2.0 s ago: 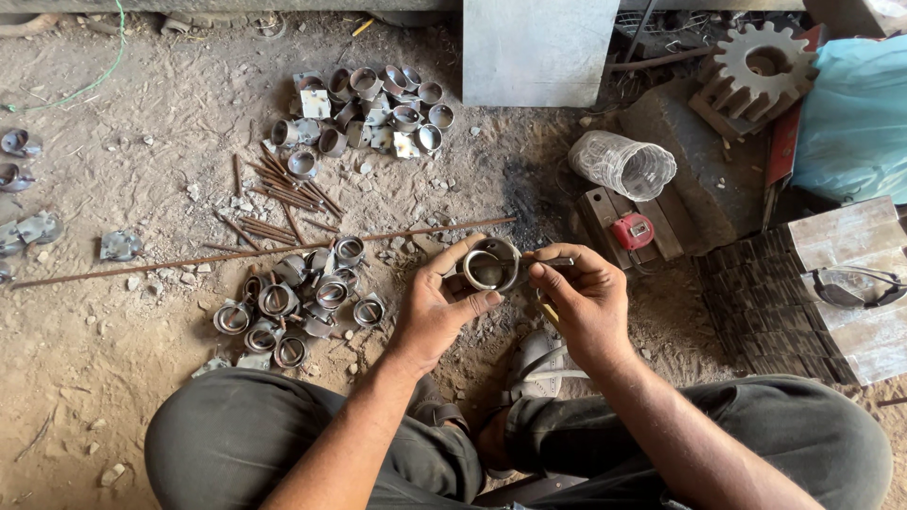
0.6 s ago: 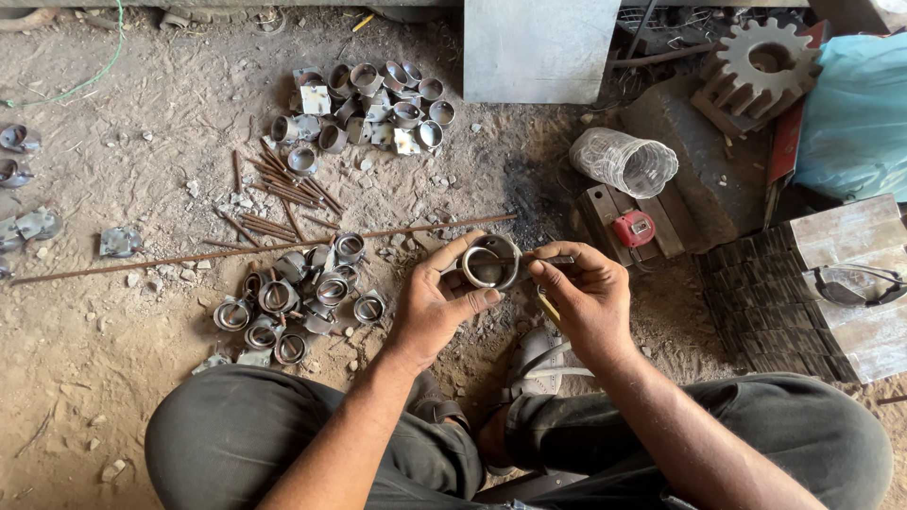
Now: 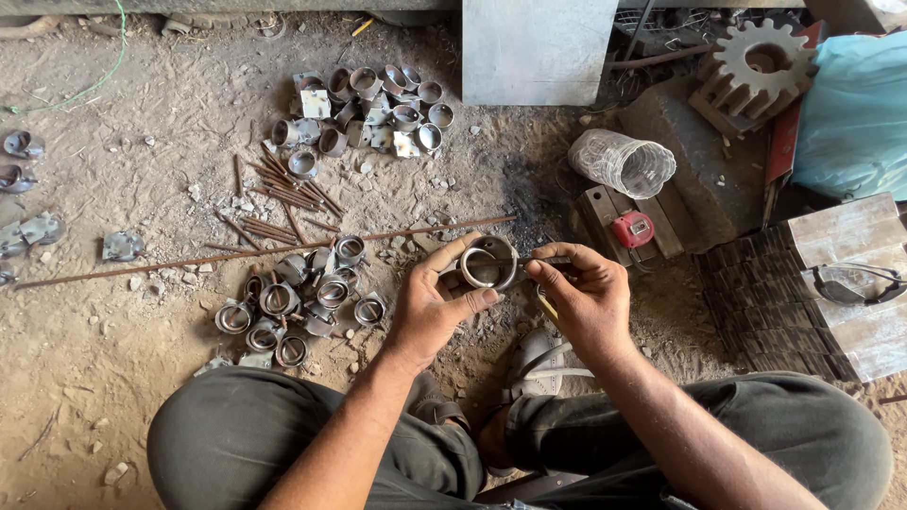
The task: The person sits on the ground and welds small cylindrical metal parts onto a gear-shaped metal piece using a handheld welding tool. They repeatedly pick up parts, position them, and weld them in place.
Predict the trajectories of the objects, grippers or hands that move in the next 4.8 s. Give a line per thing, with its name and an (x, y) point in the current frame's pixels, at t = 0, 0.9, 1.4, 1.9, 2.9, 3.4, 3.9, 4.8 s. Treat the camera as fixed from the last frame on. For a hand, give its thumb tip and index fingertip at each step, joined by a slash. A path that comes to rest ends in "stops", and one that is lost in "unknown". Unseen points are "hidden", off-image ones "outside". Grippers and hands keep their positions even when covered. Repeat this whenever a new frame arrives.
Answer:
short metal pin: (546, 261) (546, 262) (545, 262) (546, 262) (534, 268) (503, 267) (494, 257) (475, 255)
left hand: (496, 295)/(479, 235) (491, 295)/(478, 236) (492, 297)/(479, 237) (492, 296)/(478, 236) (490, 301)/(476, 235) (487, 295)/(473, 232) (483, 288)/(471, 228) (481, 282)/(466, 227)
right hand: (534, 266)/(532, 256) (537, 271)/(533, 263) (537, 272)/(534, 263) (537, 270)/(536, 258) (525, 274)/(524, 262) (525, 269)/(520, 275) (533, 255)/(520, 265) (520, 269)/(521, 245)

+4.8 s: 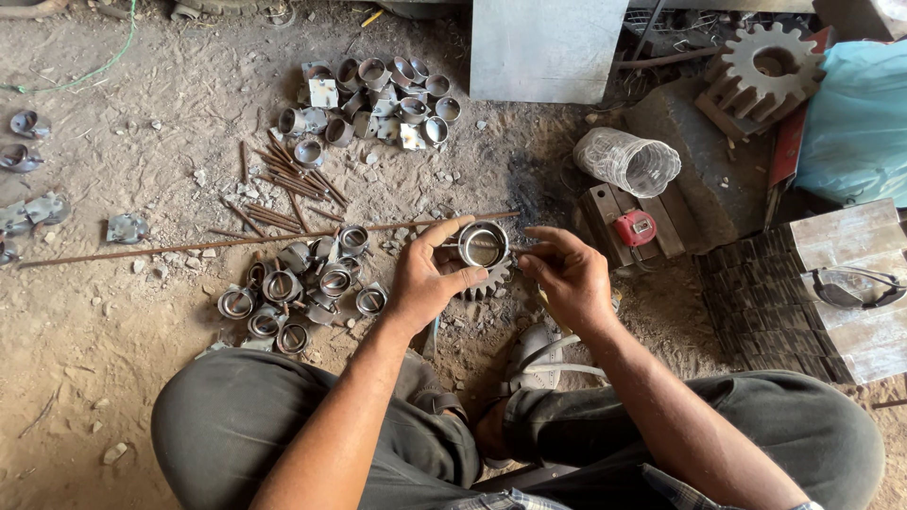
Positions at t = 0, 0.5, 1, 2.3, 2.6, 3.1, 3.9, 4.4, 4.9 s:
nested metal ring assembly: (482, 245) (455, 246) (444, 267) (447, 267) (447, 264) (435, 263) (431, 263) (421, 266) (430, 260)
short metal pin: (479, 246) (457, 246) (453, 266) (456, 267) (456, 265) (445, 264) hidden hidden (439, 262)
yellow and black welding electrode holder: hidden (588, 302) (588, 302) (582, 291) (573, 313) (549, 307) (542, 305) (534, 299) (547, 295)
left hand: (484, 273)/(471, 219) (463, 267)/(425, 216) (447, 288)/(432, 257) (428, 271)/(426, 260) (422, 282)/(413, 249) (441, 286)/(434, 261) (438, 285)/(430, 262) (431, 276)/(426, 255) (438, 283)/(430, 259)
right hand: (524, 262)/(525, 237) (555, 236)/(554, 222) (597, 240)/(616, 229) (604, 274)/(589, 277) (581, 294)/(570, 295) (524, 307)/(536, 299) (521, 310)/(533, 301) (517, 306)/(527, 297) (524, 302)/(534, 296)

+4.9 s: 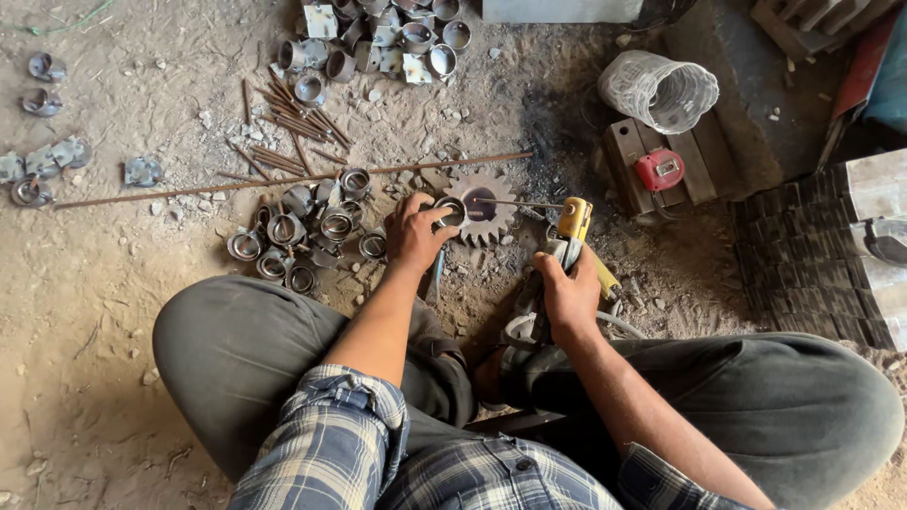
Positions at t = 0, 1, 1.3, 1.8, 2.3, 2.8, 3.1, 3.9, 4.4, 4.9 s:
yellow and black welding electrode holder: (563, 249) (559, 246) (556, 245) (552, 246) (566, 244) (556, 246) (556, 247) (582, 242) stops
left hand: (456, 235)/(448, 210) (456, 232)/(449, 209) (456, 230)/(447, 208) (456, 228)/(447, 205) (455, 231)/(449, 207) (456, 231)/(448, 208) (450, 218)/(444, 203) (456, 231)/(450, 207) (448, 232)/(445, 216) (461, 231)/(444, 219)
right hand: (543, 257)/(554, 251) (539, 255)/(554, 249) (537, 254)/(551, 250) (532, 256)/(546, 252) (547, 250)/(560, 241) (540, 253)/(550, 248) (541, 254)/(548, 250) (562, 244)/(572, 238) stops

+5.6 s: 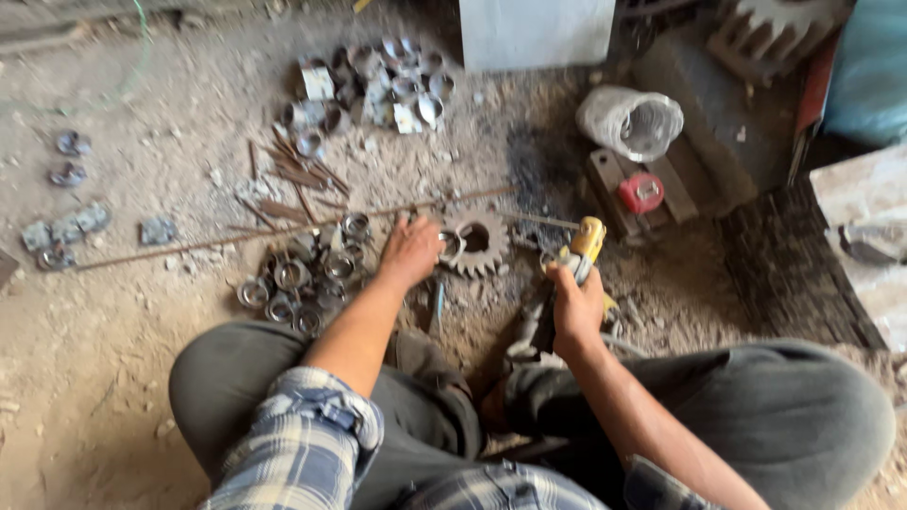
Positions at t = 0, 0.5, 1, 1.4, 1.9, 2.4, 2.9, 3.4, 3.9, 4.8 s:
yellow and black welding electrode holder: (574, 266) (570, 269) (571, 272) (570, 271) (558, 270) (552, 273) (549, 278) (539, 280) (558, 276) (553, 274)
left hand: (437, 249)/(436, 247) (436, 252)/(436, 252) (455, 244)/(452, 244) (431, 246)/(440, 253) (444, 246)/(443, 255) (435, 248)/(439, 256) (433, 250)/(432, 256) (440, 256)/(439, 265) (447, 260)/(438, 264) (437, 250)/(437, 250)
right hand: (557, 267)/(564, 261) (555, 264)/(559, 262) (558, 268)/(564, 265) (558, 270)/(564, 265) (543, 276)/(552, 270) (536, 272)/(544, 266) (531, 281)/(534, 276) (521, 287)/(532, 282) (533, 284)/(537, 279) (536, 274)/(546, 267)

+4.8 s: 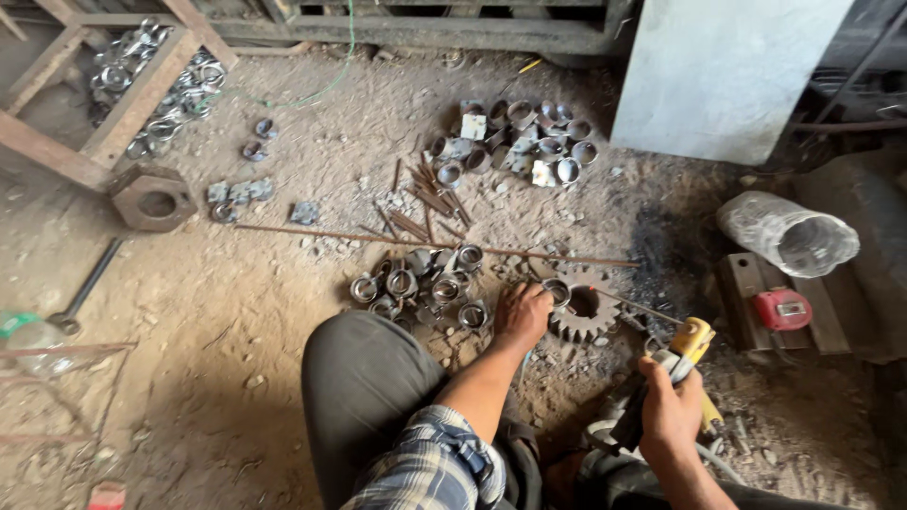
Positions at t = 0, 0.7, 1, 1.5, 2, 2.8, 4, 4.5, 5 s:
short metal pin: hidden (554, 296) (553, 294) (564, 296) (563, 294) hidden (574, 298) stops
yellow and black welding electrode holder: (666, 368) (664, 374) (667, 368) (652, 370) (662, 369) (647, 363) (672, 368) (669, 367) (662, 366)
left hand: (546, 304)/(545, 304) (546, 308)/(548, 306) (550, 307)/(539, 306) (552, 305)/(535, 305) (552, 306)/(533, 308) (543, 297)/(528, 305) (537, 284)/(525, 295) stops
right hand: (649, 362)/(660, 359) (652, 365)/(663, 361) (649, 363)/(660, 359) (630, 370)/(641, 370) (631, 370)/(643, 368) (621, 366)/(632, 363) (641, 370)/(657, 368) (639, 369)/(656, 369) (631, 372)/(647, 371)

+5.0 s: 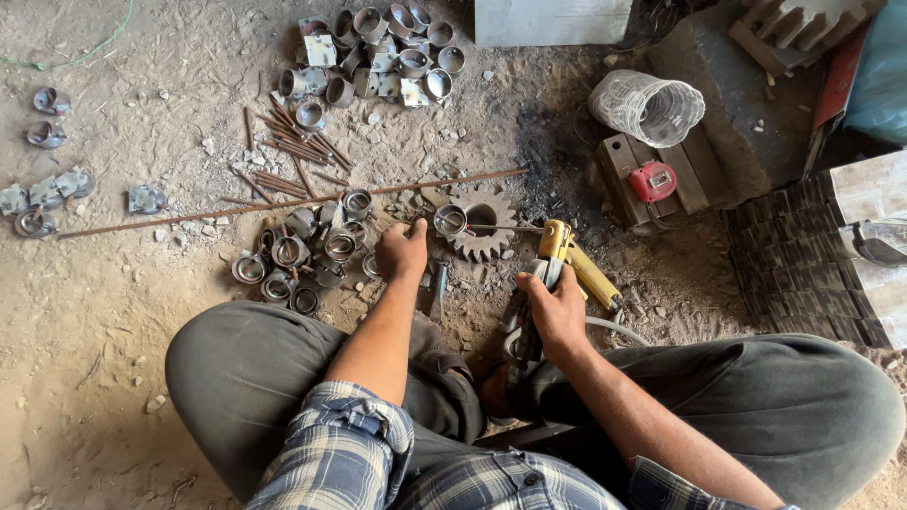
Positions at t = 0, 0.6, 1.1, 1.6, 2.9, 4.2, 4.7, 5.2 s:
nested metal ring assembly: (449, 220) (449, 220) (449, 220) (449, 220) (499, 195) hidden hidden hidden
yellow and black welding electrode holder: (544, 269) (583, 261) (609, 222) (602, 249) (529, 245) stops
left hand: (422, 220)/(417, 236) (426, 214)/(414, 228) (436, 173)/(427, 178) (413, 186)/(404, 182) (437, 231)/(429, 230) (498, 324)/(496, 321) (382, 232)/(378, 220) (246, 376)/(247, 376)
right hand: (524, 279)/(539, 273) (562, 259)/(571, 253) (605, 209)/(605, 214) (616, 229)/(612, 237) (486, 235)/(479, 224) (540, 226)/(526, 208) (535, 263)/(524, 238) (553, 243)/(545, 221)

